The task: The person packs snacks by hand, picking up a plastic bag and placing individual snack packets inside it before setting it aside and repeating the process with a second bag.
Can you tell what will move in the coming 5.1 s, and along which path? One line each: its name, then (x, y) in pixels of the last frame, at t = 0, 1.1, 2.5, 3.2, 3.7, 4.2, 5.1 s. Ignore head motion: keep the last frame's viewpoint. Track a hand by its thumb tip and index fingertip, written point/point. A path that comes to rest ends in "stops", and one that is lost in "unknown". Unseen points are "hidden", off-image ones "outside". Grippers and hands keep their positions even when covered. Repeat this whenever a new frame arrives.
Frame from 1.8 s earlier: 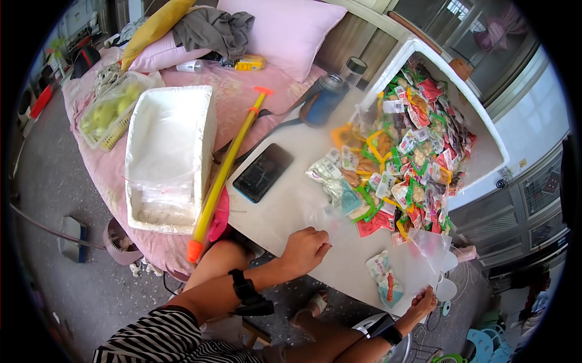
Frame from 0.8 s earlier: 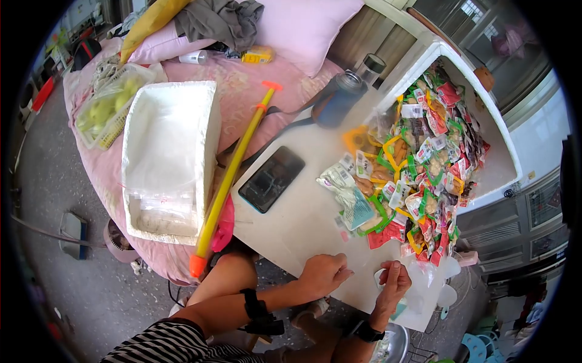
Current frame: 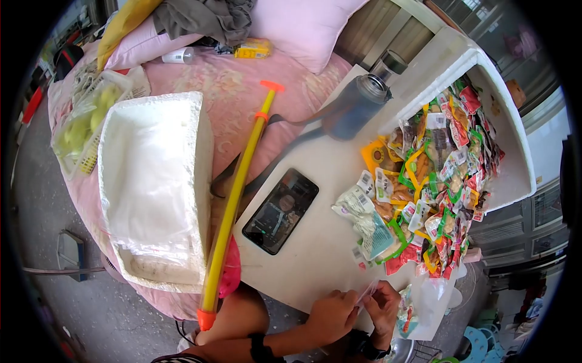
black smartphone: (280, 211) (280, 211) (290, 204) (325, 216) (341, 240) (343, 246) (334, 248)
clear plastic bag: (361, 294) (357, 300) (348, 303) (344, 305) stops
left hand: (356, 308)/(353, 301) (349, 311)/(350, 305) (291, 235)/(267, 199) (316, 250)/(280, 214) (327, 267)/(292, 252) (329, 269)/(294, 261) (319, 270)/(284, 260)

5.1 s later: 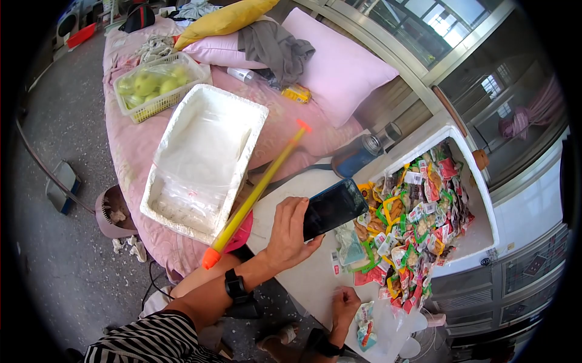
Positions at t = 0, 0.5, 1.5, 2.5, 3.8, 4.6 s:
black smartphone: (332, 210) (310, 198) (293, 204) stops
clear plastic bag: (314, 296) (313, 294) (319, 264) (314, 264) (319, 266) (322, 271)
teal and white drumstick snack packet: (366, 326) (366, 326) (366, 326) (364, 319) (338, 323) (325, 273)
left hand: (316, 232)/(308, 198) (303, 221)/(293, 180) (327, 293)/(332, 277) (326, 291)/(320, 292) (331, 296)/(330, 295) (327, 306)/(331, 303)
right hand: (338, 290)/(337, 290) (339, 291)/(338, 290) (342, 290)/(342, 289) (365, 329)/(374, 327) (350, 328)/(350, 322) (334, 306)/(334, 306)

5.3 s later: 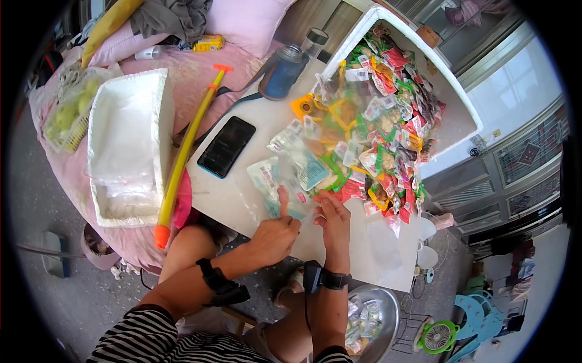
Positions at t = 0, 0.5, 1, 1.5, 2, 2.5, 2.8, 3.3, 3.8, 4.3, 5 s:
clear plastic bag: (280, 189) (275, 187) (267, 188) (270, 188) (271, 188) (269, 194) (262, 190) (266, 194) (261, 197) (282, 196) (280, 194)
teal and white drumstick snack packet: (276, 188) (271, 186) (266, 186) (267, 187) (267, 187) (262, 187) (251, 176) (248, 174) (248, 172) hidden hidden
teal and silver snack packet: (299, 159) (294, 157) (331, 194) (353, 219) (332, 230) (320, 226) (299, 214) (275, 201) (259, 199) (277, 193) (274, 190)
left hand: (295, 234)/(291, 231) (291, 238)/(290, 231) (289, 232)/(287, 230) (293, 222)/(290, 220) (295, 214)/(292, 211) (299, 224)/(300, 221) (295, 221)/(296, 218) (303, 228)/(303, 224) (298, 235)/(299, 227) (306, 237)/(311, 226) (301, 228)/(302, 227)
right hand: (326, 201)/(321, 193) (307, 188)/(306, 180) (353, 211)/(355, 209) (375, 238)/(371, 227) (355, 249)/(350, 235) (338, 242)/(331, 229) (318, 232)/(312, 222) (301, 230)/(297, 225) (292, 237)/(288, 237) (303, 225)/(299, 221) (290, 226)/(286, 232)

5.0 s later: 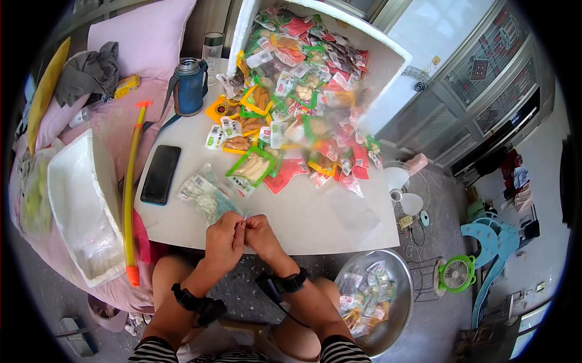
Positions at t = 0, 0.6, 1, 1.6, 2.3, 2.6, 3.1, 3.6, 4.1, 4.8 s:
teal and silver snack packet: (208, 199) (207, 204) (217, 213) (205, 197) (201, 203) (206, 206) (207, 204) (207, 205) (208, 207) (214, 206)
green-edged snack packet: hidden hidden hidden hidden hidden hidden (271, 160) (292, 186) stops
left hand: (240, 224)/(239, 223) (240, 224)/(233, 214) (205, 206)/(190, 186) (226, 221)/(213, 195) (237, 239)/(235, 231) (241, 237)/(239, 232) (243, 237)/(239, 233) (245, 236)/(242, 230) (247, 236)/(245, 230) (250, 236)/(249, 229)
right hand: (236, 226)/(234, 233) (234, 227)/(236, 234) (231, 228)/(234, 228) (233, 226)/(236, 230) (268, 195)/(265, 189) (263, 187)/(264, 173) (275, 170)/(274, 162) (278, 176)/(275, 174) (286, 179)/(291, 170) (331, 157)/(329, 151)

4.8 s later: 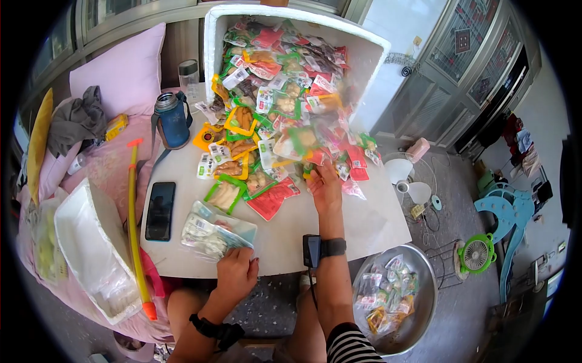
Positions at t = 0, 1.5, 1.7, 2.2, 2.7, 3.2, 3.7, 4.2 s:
red snack packet: (273, 199) (306, 230) stops
left hand: (253, 260)/(251, 254) (255, 257)/(250, 254) (254, 258)/(249, 254) (253, 257)/(251, 253) (255, 259)/(252, 254) (255, 258)/(253, 253) (247, 256)/(246, 252) (239, 258)/(241, 255)
right hand: (324, 166)/(322, 159) (323, 230)/(321, 238) (322, 231)/(321, 239) (357, 200)/(352, 199) (362, 198)/(361, 195) (353, 198)/(353, 195) stops

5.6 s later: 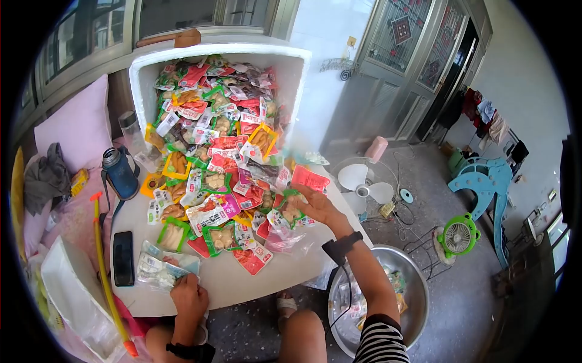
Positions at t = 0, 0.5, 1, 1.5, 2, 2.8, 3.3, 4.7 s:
clear plastic bag: (168, 268) (168, 265) (164, 267) (152, 275) (152, 275) (147, 277) (150, 278) (155, 275)
teal and silver snack packet: (162, 272) (163, 270) (160, 272) (149, 277) (148, 278) stops
teal and white drumstick snack packet: (310, 158) (306, 158) (310, 190) (212, 319) (221, 277) (214, 289) (217, 292) (152, 278)
left hand: (198, 288)/(195, 286) (197, 287)/(196, 284) (198, 287)/(195, 285) (185, 291)/(183, 291) (181, 289)/(178, 287) (176, 288)/(174, 287) (178, 289)/(175, 288) (193, 299)/(188, 294)
right hand: (292, 197)/(295, 187) (310, 172)/(308, 167) (316, 185)/(317, 171) (224, 294)/(219, 287) (253, 275)/(251, 268) (247, 291)/(246, 279) (250, 293)/(248, 278) (196, 286)/(196, 292)

